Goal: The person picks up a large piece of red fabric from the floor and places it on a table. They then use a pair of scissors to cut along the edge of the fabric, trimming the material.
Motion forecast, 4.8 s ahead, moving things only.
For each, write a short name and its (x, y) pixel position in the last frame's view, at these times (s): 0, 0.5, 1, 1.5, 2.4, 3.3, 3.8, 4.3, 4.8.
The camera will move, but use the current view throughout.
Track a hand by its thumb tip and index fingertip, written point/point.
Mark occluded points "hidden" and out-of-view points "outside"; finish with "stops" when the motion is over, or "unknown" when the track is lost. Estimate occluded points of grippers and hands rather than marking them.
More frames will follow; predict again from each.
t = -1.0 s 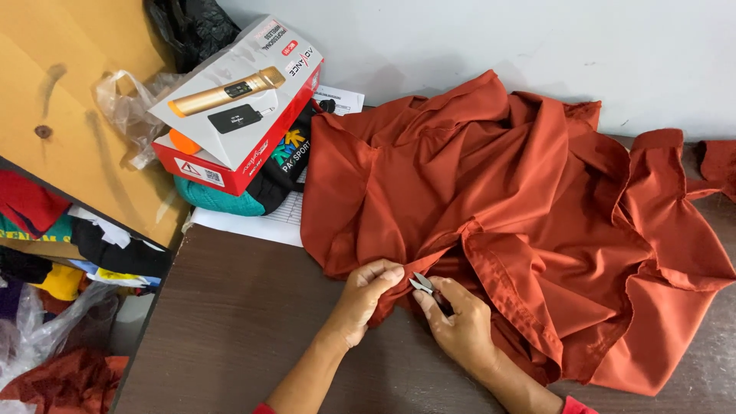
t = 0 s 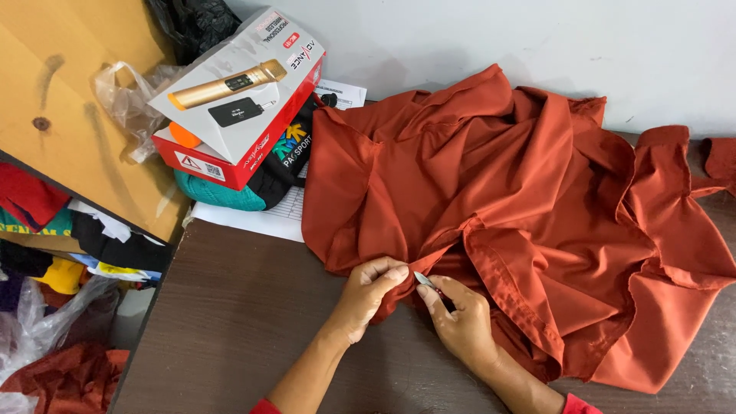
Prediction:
small black thread snips: (434, 290) (449, 305) (453, 287) (466, 291) (444, 322) (431, 320) (441, 284) (436, 286) (434, 287)
left hand: (405, 270)/(410, 276) (416, 286)/(423, 294) (418, 290)/(423, 282) (433, 302)/(459, 331) (394, 279)/(411, 284) (398, 279)/(393, 295) (387, 268)/(404, 279) (391, 271)/(398, 294) (387, 268)/(402, 283)
right hand: (420, 290)/(424, 281) (427, 298)/(427, 298) (432, 280)/(429, 273) (448, 275)/(444, 281) (414, 312)/(419, 295) (430, 310)/(419, 305) (428, 285)/(437, 276) (424, 288)/(429, 278) (420, 289)/(427, 279)

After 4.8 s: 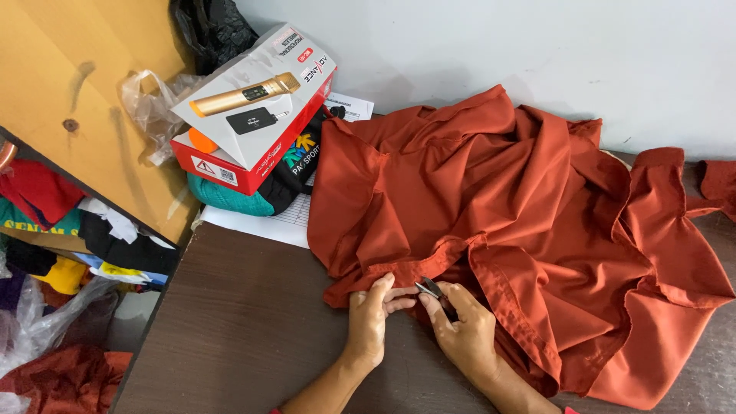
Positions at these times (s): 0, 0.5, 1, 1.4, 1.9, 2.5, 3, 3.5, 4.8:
small black thread snips: (437, 296) (437, 295) (433, 291) (434, 294) (441, 293) (431, 338) (450, 315) (416, 341) (440, 288)
left hand: (392, 276)/(405, 291) (396, 279)/(400, 300) (396, 274)/(414, 278) (401, 277)/(420, 282) (405, 280)/(419, 289) (404, 279)/(411, 296) (419, 289)/(426, 286) (401, 274)/(394, 292) (401, 275)/(405, 295)
right hand: (423, 297)/(430, 288) (425, 297)/(431, 288) (424, 296)/(417, 298) (425, 299)/(423, 296) (432, 299)/(433, 290) (421, 318)/(422, 324) (437, 302)/(438, 288) (407, 329)/(412, 328) (431, 289)/(432, 283)

